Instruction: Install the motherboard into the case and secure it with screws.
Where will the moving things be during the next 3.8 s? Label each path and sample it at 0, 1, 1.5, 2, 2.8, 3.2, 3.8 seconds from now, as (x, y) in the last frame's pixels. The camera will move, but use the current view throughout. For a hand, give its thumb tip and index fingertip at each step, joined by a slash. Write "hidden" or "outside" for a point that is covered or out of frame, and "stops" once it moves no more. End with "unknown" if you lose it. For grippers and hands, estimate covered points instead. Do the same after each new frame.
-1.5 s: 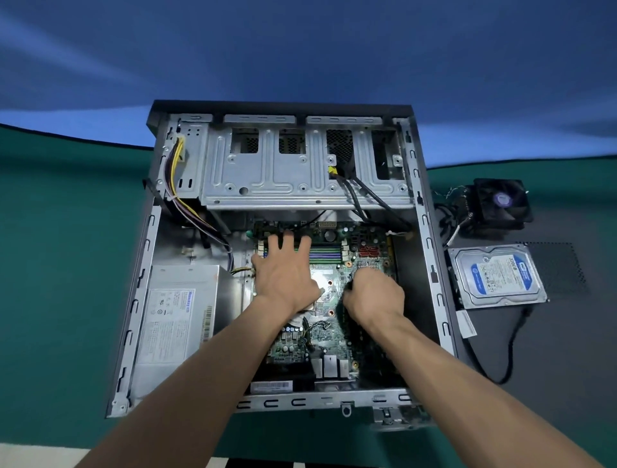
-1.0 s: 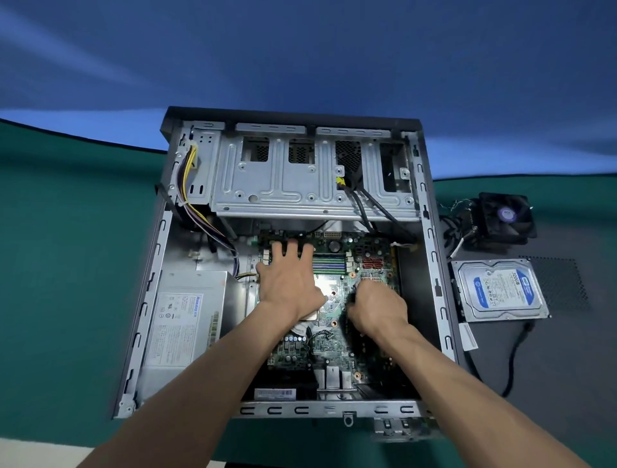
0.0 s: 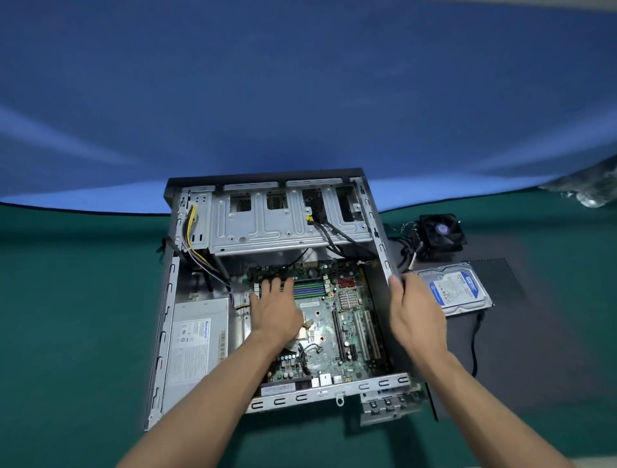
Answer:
yellow and green screwdriver: hidden (419, 325) (419, 325) (419, 325) (401, 328) (406, 324) (444, 268)
small silver screw: hidden hidden hidden (410, 282) (433, 277) (399, 261) (350, 239)
left hand: (296, 305)/(289, 274) (394, 261)/(405, 273) (391, 257)/(395, 272) (409, 251)/(400, 259) (430, 273)/(430, 293) (383, 270)/(389, 282) (350, 239)/(362, 242)
right hand: (394, 276)/(394, 287) (402, 297)/(396, 299) (392, 304)/(385, 304) (406, 282)/(412, 280) (393, 320)/(395, 326) (394, 327)/(409, 335) (436, 277)/(429, 260)

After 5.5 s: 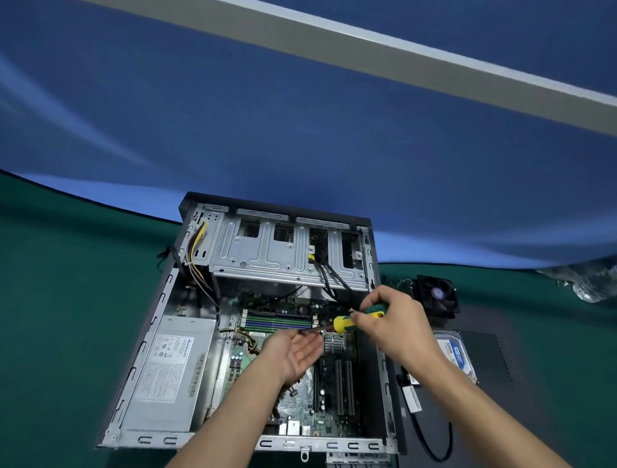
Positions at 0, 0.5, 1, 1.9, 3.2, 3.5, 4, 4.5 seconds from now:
yellow and green screwdriver: (345, 322) (360, 325) (351, 318) (347, 319) (334, 318) (333, 318) (335, 321) (336, 327)
small silver screw: (298, 332) (318, 338) hidden hidden hidden hidden hidden hidden
left hand: (299, 331)/(310, 337) (298, 323)/(296, 304) (284, 338)/(292, 303) (283, 336)/(288, 304) (295, 339)/(293, 302) (295, 339)/(293, 302) (289, 335)/(292, 303) (293, 333)/(292, 303)
right hand: (350, 313)/(363, 312) (365, 313)/(375, 312) (356, 307)/(366, 305) (352, 306)/(363, 305) (333, 285)/(346, 285) (330, 296)/(339, 279) (332, 301)/(340, 284) (331, 313)/(341, 295)

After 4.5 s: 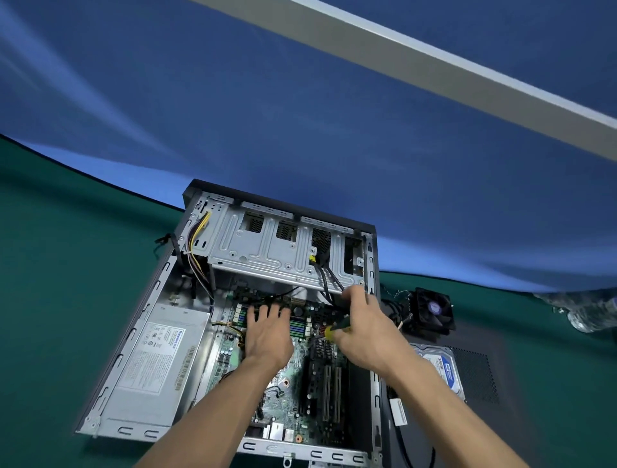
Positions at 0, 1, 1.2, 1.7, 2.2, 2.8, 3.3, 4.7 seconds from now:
yellow and green screwdriver: (332, 334) (331, 330) (336, 330) (337, 331) (340, 333) (338, 334) (327, 333) (375, 320)
left hand: (285, 333)/(287, 303) (284, 331)/(286, 303) (284, 329)/(286, 303) (286, 328)/(286, 302) (284, 328)/(286, 302) (283, 328)/(286, 302) (285, 328)/(286, 302) (312, 311)/(314, 312)
right hand: (328, 319)/(339, 301) (333, 315)/(340, 308) (343, 306)/(352, 306) (347, 306)/(362, 308) (351, 307)/(368, 311) (348, 317)/(361, 313) (331, 306)/(343, 302) (368, 321)/(383, 338)

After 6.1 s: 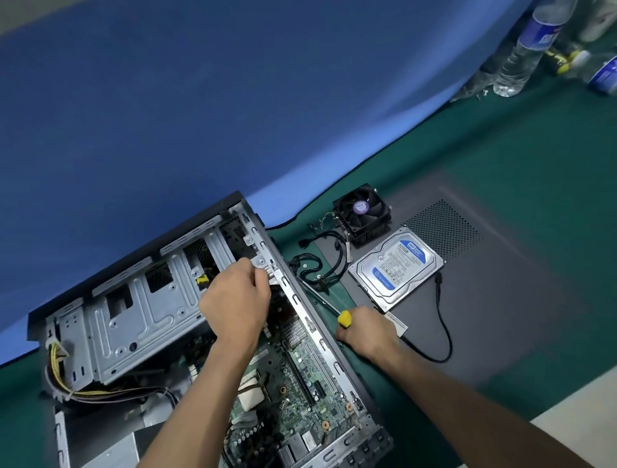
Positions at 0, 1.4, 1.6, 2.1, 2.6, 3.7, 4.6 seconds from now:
yellow and green screwdriver: (344, 318) (311, 299) (294, 310) (255, 353) (265, 364) (234, 380) (259, 356)
small silver screw: hidden (273, 324) (251, 327) (209, 351) (174, 370) (202, 404) hidden
left hand: (249, 273)/(252, 291) (266, 313)/(290, 340) (246, 320)/(264, 340) (162, 363)/(176, 356) (167, 363)/(183, 358) (218, 375)/(225, 372) (246, 363)/(282, 362)
right hand: (335, 328)/(346, 334) (274, 313)/(279, 326) (264, 321)/(279, 329) (243, 373)/(233, 332) (258, 382)/(271, 355) (251, 361)/(242, 346) (257, 340)/(260, 330)

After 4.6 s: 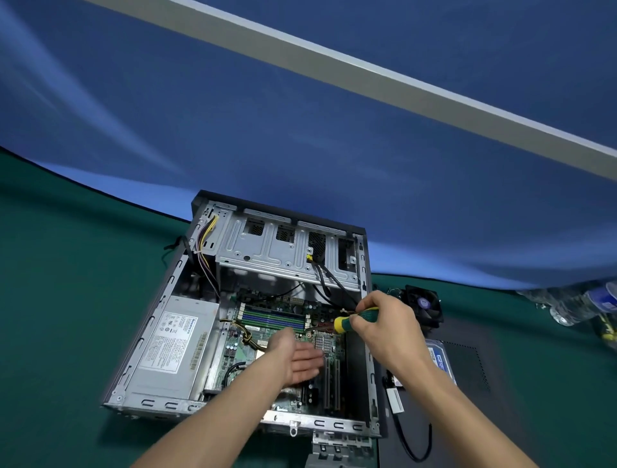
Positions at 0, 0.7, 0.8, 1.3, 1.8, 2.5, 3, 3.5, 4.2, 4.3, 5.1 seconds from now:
left hand: (293, 331)/(316, 351) (294, 351)/(306, 353) (293, 355)/(307, 358) (291, 357)/(305, 362) (291, 357)/(303, 361) (293, 356)/(300, 362) stops
right hand: (351, 314)/(357, 310) (350, 316)/(358, 314) (350, 315)/(356, 311) (348, 313)/(356, 310) (346, 291)/(361, 296) (347, 297)/(359, 295) (355, 300)/(363, 304) (341, 312)/(357, 298) (343, 301)/(356, 302) (342, 308)/(355, 296) (344, 300)/(360, 296)

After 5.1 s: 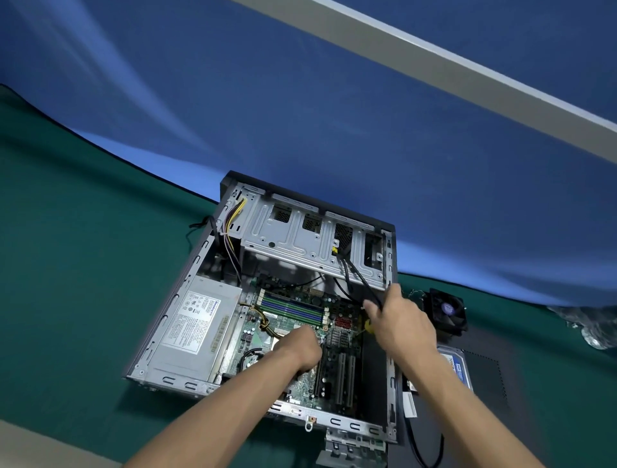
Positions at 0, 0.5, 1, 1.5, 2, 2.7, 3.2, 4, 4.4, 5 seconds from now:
yellow and green screwdriver: (369, 326) (362, 330) (367, 327) (366, 322) (367, 318) (370, 315) (366, 315) (372, 330) (425, 335) (403, 361)
left hand: (308, 349)/(315, 357) (308, 349)/(314, 357) (309, 349)/(317, 357) (309, 349)/(316, 357) (310, 350)/(318, 356) (306, 350)/(317, 357) (306, 350)/(316, 357) (310, 340)/(318, 347) (363, 328)/(367, 340) (395, 331)/(404, 347)
right hand: (370, 299)/(387, 297) (368, 301)/(379, 296) (374, 305)/(386, 300) (369, 304)/(383, 290) (374, 289)/(384, 282) (386, 289)/(390, 281) (368, 295)/(376, 284) (381, 326)/(390, 328) (419, 345)/(431, 355) (388, 365)/(396, 378)

